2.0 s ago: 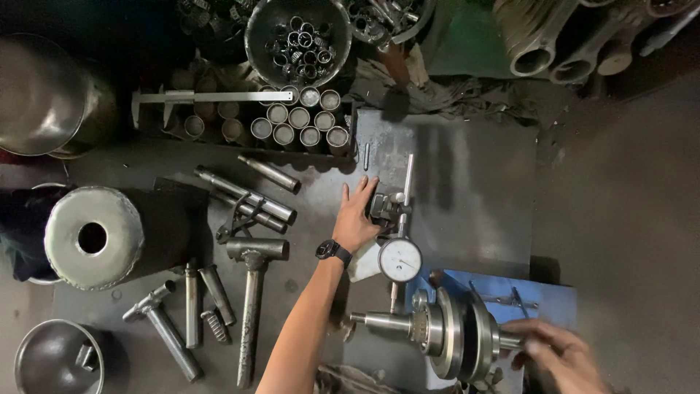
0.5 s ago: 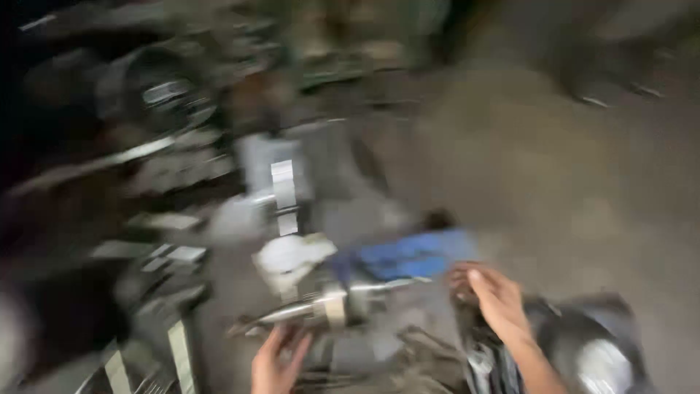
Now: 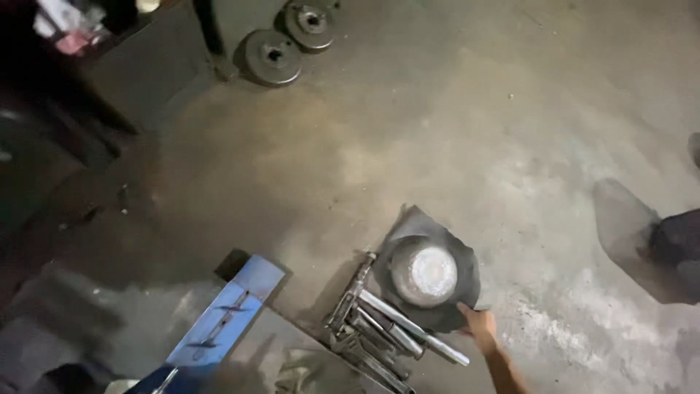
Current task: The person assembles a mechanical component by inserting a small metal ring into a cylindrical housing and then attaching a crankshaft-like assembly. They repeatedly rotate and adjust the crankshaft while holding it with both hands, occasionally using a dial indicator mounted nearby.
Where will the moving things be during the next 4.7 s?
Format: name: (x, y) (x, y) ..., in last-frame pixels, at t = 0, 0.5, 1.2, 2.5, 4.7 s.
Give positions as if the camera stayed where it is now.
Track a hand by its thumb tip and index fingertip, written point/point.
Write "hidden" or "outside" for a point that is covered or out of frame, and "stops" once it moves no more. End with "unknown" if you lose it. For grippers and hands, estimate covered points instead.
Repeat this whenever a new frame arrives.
steel crankshaft with connecting rod: hidden hidden outside outside (411, 313)
round metal block on black rubber mat: (425, 273) (424, 254) stops
right hand: (462, 304)/(468, 309) (456, 222)/(478, 209) outside/(195, 392) (248, 389)/(244, 380) (421, 329)/(428, 284)

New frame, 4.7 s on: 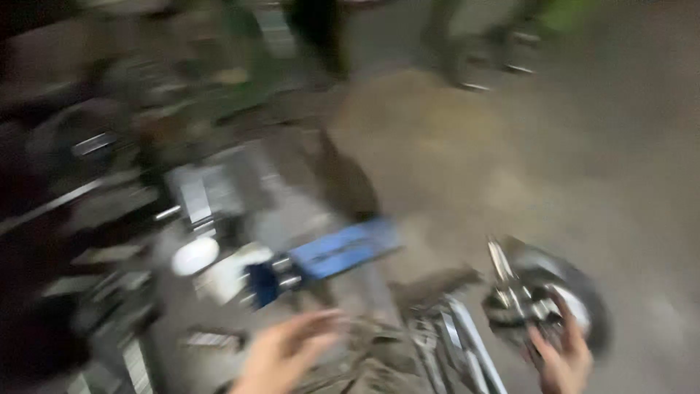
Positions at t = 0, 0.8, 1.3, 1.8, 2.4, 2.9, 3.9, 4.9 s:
steel crankshaft with connecting rod: (525, 310) (293, 286) (294, 278) (300, 275) (315, 283) (317, 284) stops
left hand: (317, 340)/(323, 311) (259, 318)/(250, 294) (268, 305)/(265, 291) (274, 305)/(272, 291) (272, 304)/(265, 274) (277, 305)/(268, 276) stops
right hand: (530, 328)/(557, 296) (335, 292)/(328, 218) (320, 263)/(316, 228) (320, 255)/(317, 229) (368, 266)/(369, 276) (368, 268)/(369, 269) (374, 275)/(376, 270) (368, 275)/(367, 266)

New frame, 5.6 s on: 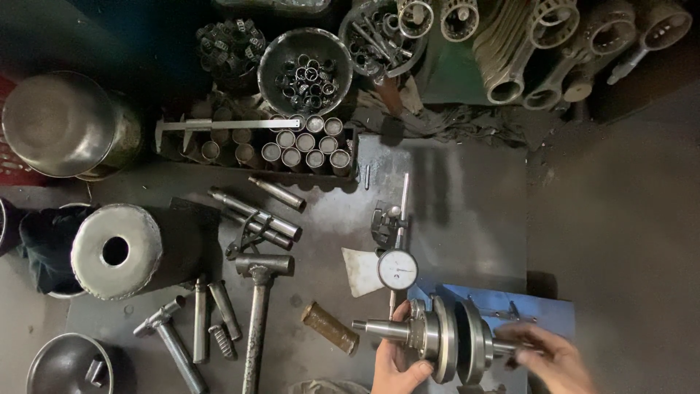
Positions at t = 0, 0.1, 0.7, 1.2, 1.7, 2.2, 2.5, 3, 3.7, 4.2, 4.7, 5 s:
steel crankshaft with connecting rod: (456, 339) (456, 338) (456, 339) (457, 341) (455, 339) (455, 339) (456, 337) (443, 322) outside outside outside outside
left hand: (426, 362)/(407, 304) (426, 363)/(408, 304) (427, 364)/(408, 306) (427, 364)/(409, 307) (426, 366)/(409, 307) (426, 365)/(408, 307) (427, 363)/(410, 305) (387, 323)/(388, 309) (469, 393)/(495, 392) (521, 368)/(514, 320) (370, 217)/(379, 228) (387, 277)/(396, 260)
right hand: (513, 352)/(507, 336) (519, 344)/(511, 343) (511, 353)/(507, 336) (509, 356)/(509, 343) (514, 345)/(510, 350) (515, 345)/(508, 348) (510, 350)/(508, 343) (496, 337)/(495, 329) outside/(490, 345) outside outside outside

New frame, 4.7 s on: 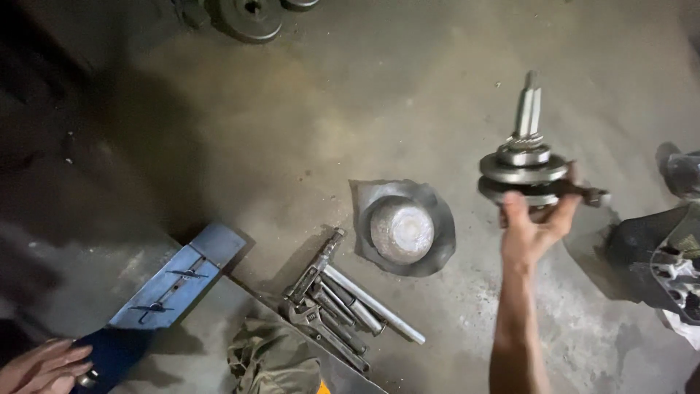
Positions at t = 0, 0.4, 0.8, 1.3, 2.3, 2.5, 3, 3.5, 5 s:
steel crankshaft with connecting rod: (525, 175) (427, 217) (198, 343) outside outside (128, 368) (143, 366) (145, 365) (126, 374)
left hand: (44, 344)/(83, 331) (92, 372)/(87, 349) outside/(84, 392) outside outside outside outside outside outside
right hand: (507, 190)/(566, 163) (415, 233)/(442, 205) (274, 304)/(244, 237) outside/(38, 357) (83, 346)/(79, 321) (199, 291)/(211, 299) (209, 313)/(208, 303) (207, 306)/(213, 305) (187, 326)/(184, 312)

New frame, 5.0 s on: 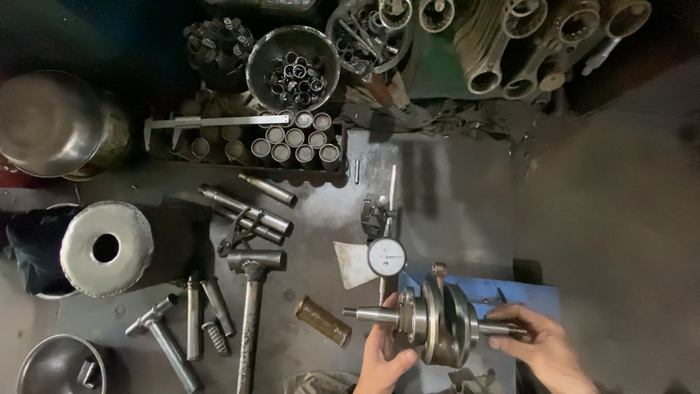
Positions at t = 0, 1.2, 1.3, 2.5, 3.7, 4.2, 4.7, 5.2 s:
steel crankshaft with connecting rod: (442, 321) (452, 333) stops
left hand: (413, 350)/(394, 298) (375, 236)/(368, 192) stops
right hand: (494, 340)/(493, 322) (507, 342)/(505, 338) (506, 343)/(505, 335) (508, 344)/(507, 335) (515, 335)/(508, 341) (502, 341)/(499, 329) (509, 344)/(506, 339) (516, 334)/(505, 334)

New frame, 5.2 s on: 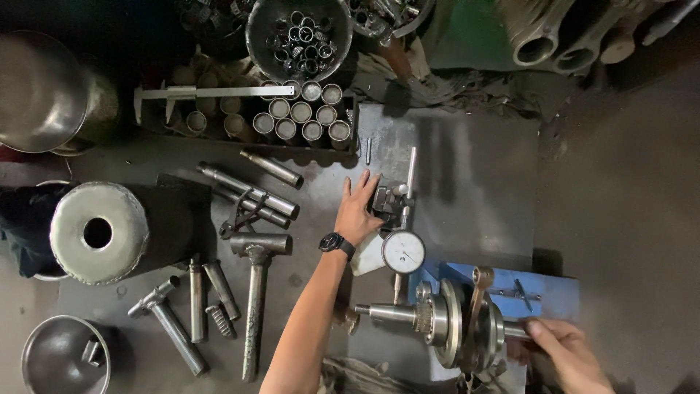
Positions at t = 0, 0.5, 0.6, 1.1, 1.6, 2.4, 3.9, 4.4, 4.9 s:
left hand: (382, 219)/(377, 174) (384, 216)/(377, 174) (385, 216)/(377, 174) (381, 220)/(377, 175) (382, 220)/(377, 173) (380, 219)/(376, 173) (379, 221)/(376, 172) (381, 221)/(376, 174) (391, 298)/(382, 265)
right hand: (532, 327)/(519, 325) (523, 338)/(516, 325) (518, 340)/(518, 323) (531, 330)/(521, 329) (524, 348)/(516, 317) (529, 341)/(518, 323) (536, 330)/(521, 325) (523, 346)/(512, 317) (518, 344)/(517, 331)

